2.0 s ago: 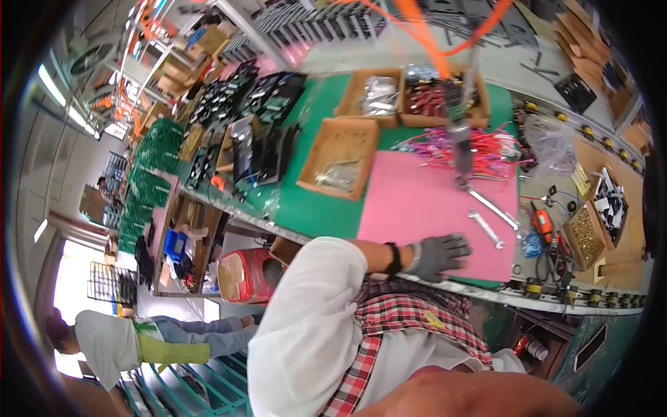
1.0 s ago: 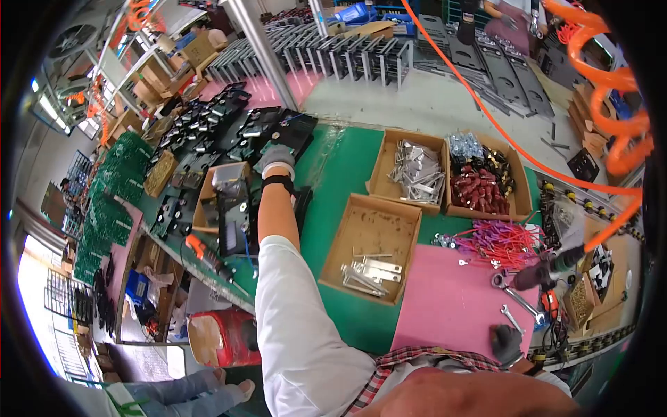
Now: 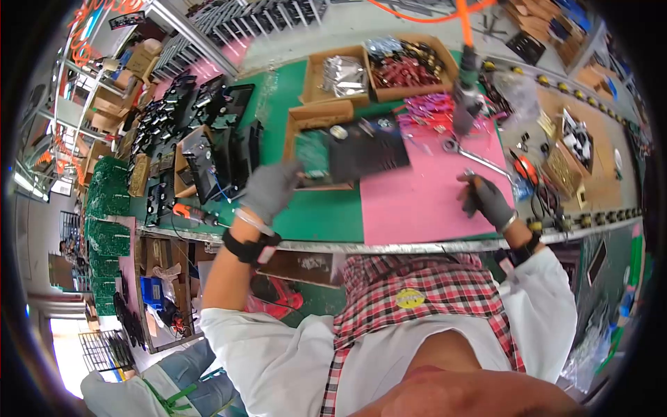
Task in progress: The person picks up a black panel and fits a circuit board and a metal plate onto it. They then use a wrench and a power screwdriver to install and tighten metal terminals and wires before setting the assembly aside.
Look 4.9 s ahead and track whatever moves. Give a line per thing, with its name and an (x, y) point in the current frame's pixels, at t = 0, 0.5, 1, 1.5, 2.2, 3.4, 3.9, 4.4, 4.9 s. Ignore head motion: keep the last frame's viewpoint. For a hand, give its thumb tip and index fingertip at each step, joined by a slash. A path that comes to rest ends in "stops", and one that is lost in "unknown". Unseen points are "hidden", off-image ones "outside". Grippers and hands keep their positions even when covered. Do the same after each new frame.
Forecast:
black panel with green circuit board: (352, 152) (424, 202) (414, 199) (415, 198) (417, 196) (395, 204) (383, 200) stops
left hand: (297, 176)/(297, 168) (387, 188)/(385, 178) (393, 213)/(390, 197) (392, 213)/(393, 200) (370, 200)/(368, 195) (377, 213)/(369, 212) (368, 213)/(361, 209) (417, 191)/(412, 184) (419, 176)/(426, 184)
right hand: (476, 178)/(459, 181) (455, 204)/(449, 192) (452, 213)/(446, 201) (460, 191)/(454, 183) (480, 185)/(478, 181) (390, 91)/(388, 79) (387, 128)/(385, 126) (424, 182)/(423, 181) (427, 176)/(427, 159)

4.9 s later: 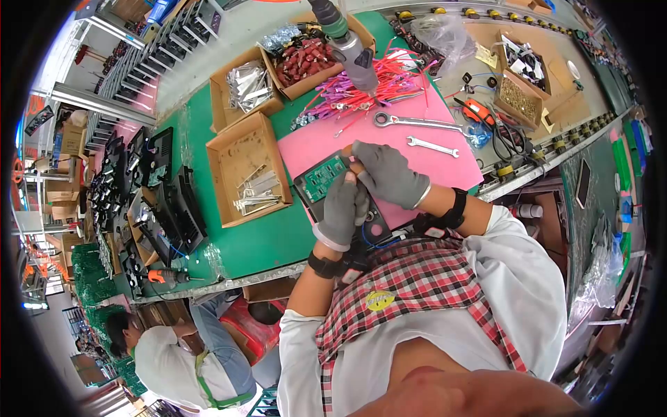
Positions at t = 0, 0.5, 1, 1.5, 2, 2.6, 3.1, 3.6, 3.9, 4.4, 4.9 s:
black panel with green circuit board: (336, 198) (336, 198) (336, 198) (336, 198) (336, 198) (336, 198) (336, 198) (336, 198) (347, 201) (337, 206) (333, 211)
red terminal post: hidden hidden (373, 166) (375, 164) (377, 164) (376, 164) (373, 169) (308, 231) (309, 245) hidden hidden
left hand: (351, 175)/(362, 179) (362, 165)/(370, 172) (368, 159)/(375, 164) (368, 158)/(374, 165) (370, 159)/(373, 167) (369, 157)/(372, 168) (365, 166)/(370, 175) (298, 229)/(310, 231) (302, 244)/(312, 245) (340, 219)/(355, 215) (332, 225)/(345, 217)
right hand: (360, 170)/(353, 152) (367, 164)/(365, 144) (378, 159)/(374, 148) (380, 159)/(371, 150) (384, 162)/(377, 155) (392, 149)/(383, 140) (386, 169)/(376, 161) (379, 187)/(378, 170) (367, 201)/(364, 182) (367, 206)/(360, 191) (363, 198)/(365, 188)

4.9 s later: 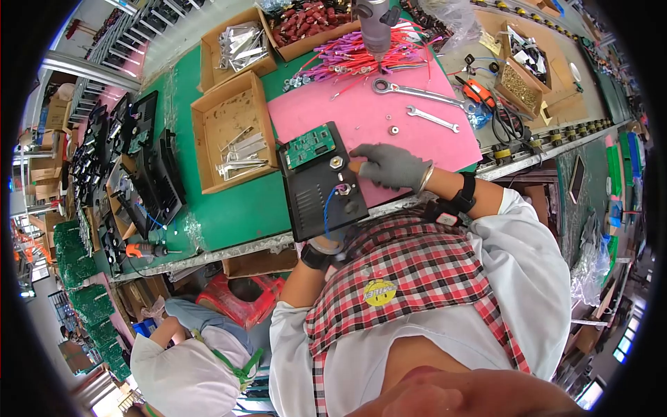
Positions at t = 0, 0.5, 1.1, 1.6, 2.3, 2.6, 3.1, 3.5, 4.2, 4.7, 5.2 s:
black panel with green circuit board: (322, 181) (320, 181) (318, 181) (315, 181) (320, 180) (321, 180) (317, 180) (316, 181) (314, 181) (312, 183) (296, 185)
small red insulating collar: (393, 130) (391, 126) hidden hidden hidden hidden (332, 180) (330, 181) hidden hidden hidden
left hand: (322, 194)/(338, 185) (318, 198)/(338, 186) (339, 197)/(353, 187) (343, 190)/(352, 191) (344, 193)/(350, 196) (344, 196)/(351, 195) (344, 199)/(352, 189) (341, 198)/(351, 190) (344, 196)/(353, 191) (335, 202)/(347, 186) (317, 225)/(332, 198)
right hand: (360, 164)/(361, 154) (394, 136)/(387, 128) (345, 180)/(334, 180) (342, 179)/(332, 181) (346, 181)/(328, 181) (342, 178)/(331, 176) (337, 176)/(333, 172) (337, 181)/(336, 176) (338, 181)/(334, 176) (336, 177)/(337, 174) (330, 190)/(329, 187)

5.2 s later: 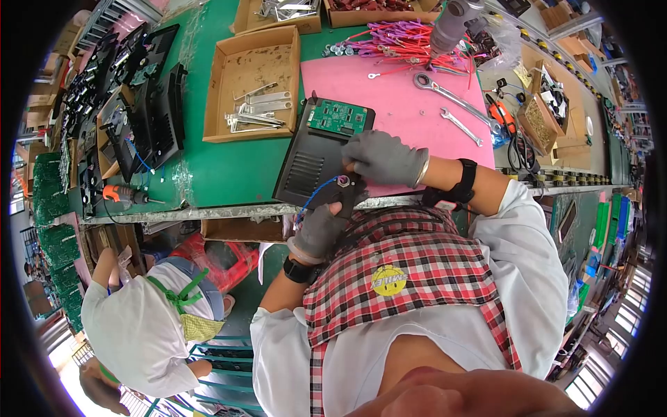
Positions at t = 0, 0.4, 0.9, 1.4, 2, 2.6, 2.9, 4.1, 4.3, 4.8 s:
small metal nut: (421, 113) (421, 113) (421, 113) (420, 113) hidden hidden hidden (347, 169) (348, 169) hidden
left hand: (336, 203)/(353, 177) (342, 214)/(342, 191) (341, 214)/(352, 187) (342, 213)/(356, 178) (344, 214)/(345, 192) (342, 212)/(345, 195) (343, 212)/(345, 195) (344, 215)/(346, 197) (345, 214)/(345, 195) (347, 214)/(345, 201)
right hand: (353, 168)/(353, 165) (354, 168)/(351, 164) (356, 170)/(355, 161) (418, 118)/(416, 112) (357, 170)/(352, 165) (348, 175)/(357, 161) (350, 175)/(352, 165) (350, 162)/(353, 156) (351, 164)/(354, 158) (350, 178)/(350, 164)

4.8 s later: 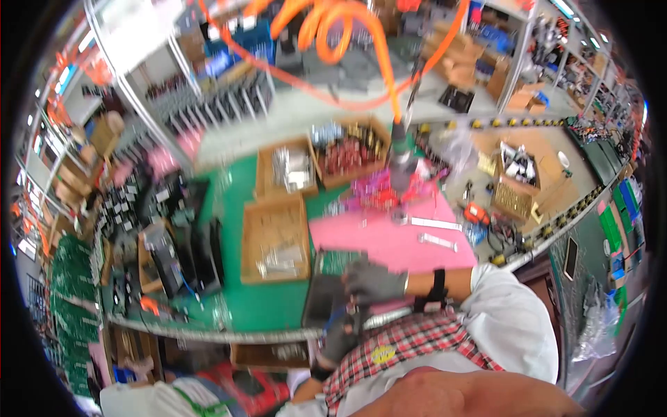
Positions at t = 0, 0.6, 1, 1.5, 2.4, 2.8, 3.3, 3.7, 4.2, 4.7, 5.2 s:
black panel with green circuit board: (333, 289) (335, 294) (334, 288) (335, 288) (343, 283) (365, 275) stops
small open-ended wrench: (438, 242) (438, 242) (438, 242) (438, 242) (414, 264) (403, 270) (394, 270) (385, 276) (385, 276) (395, 274) (407, 268)
red terminal post: hidden hidden hidden hidden (360, 289) (383, 280) stops
small red insulating collar: hidden hidden hidden hidden (360, 289) (383, 280) (384, 280) hidden hidden hidden (383, 279)
small metal nut: hidden hidden hidden hidden (361, 288) (383, 278) (384, 278) hidden hidden hidden (382, 279)
left hand: (359, 331)/(356, 322) (356, 322)/(354, 322) (365, 330)/(366, 312) (358, 331)/(360, 318) (326, 295)/(333, 290) (350, 291)/(355, 282) (352, 293)/(354, 287) (352, 293)/(354, 290) (351, 292)/(353, 284) stops
right hand: (354, 302)/(352, 292) (352, 302)/(352, 291) (353, 301)/(354, 291) (354, 299)/(352, 289) (409, 266)/(406, 263) (398, 274)/(400, 268) (394, 275)/(401, 267) (394, 273)/(398, 265) (392, 274)/(395, 266) (389, 278)/(398, 272) (405, 273)/(404, 268)

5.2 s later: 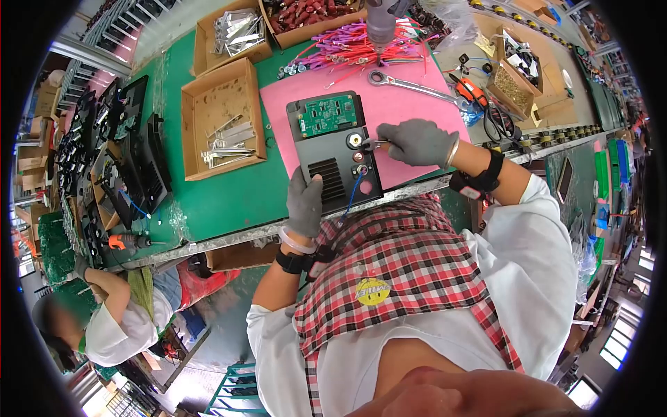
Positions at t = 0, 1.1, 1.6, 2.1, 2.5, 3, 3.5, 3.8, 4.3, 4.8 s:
small open-ended wrench: (389, 143) (389, 150) (375, 144) (388, 152) (379, 143) (376, 145) (379, 167) (407, 132) (401, 117) (401, 117)
left hand: (319, 176)/(321, 163) (316, 176)/(320, 164) (318, 176)/(318, 163) (319, 177)/(321, 166) (318, 175)/(321, 164) (318, 175)/(321, 165) (319, 177)/(320, 165) (312, 184)/(313, 169) (299, 195)/(289, 188) (343, 199)/(348, 189)
right hand: (387, 151)/(384, 143) (387, 157)/(386, 155) (378, 146)/(378, 140) (384, 156)/(386, 154) (383, 145)/(382, 139) (377, 148)/(380, 144) (374, 168)/(380, 176) (399, 138)/(403, 134) (426, 75)/(424, 71) (363, 186)/(346, 170)

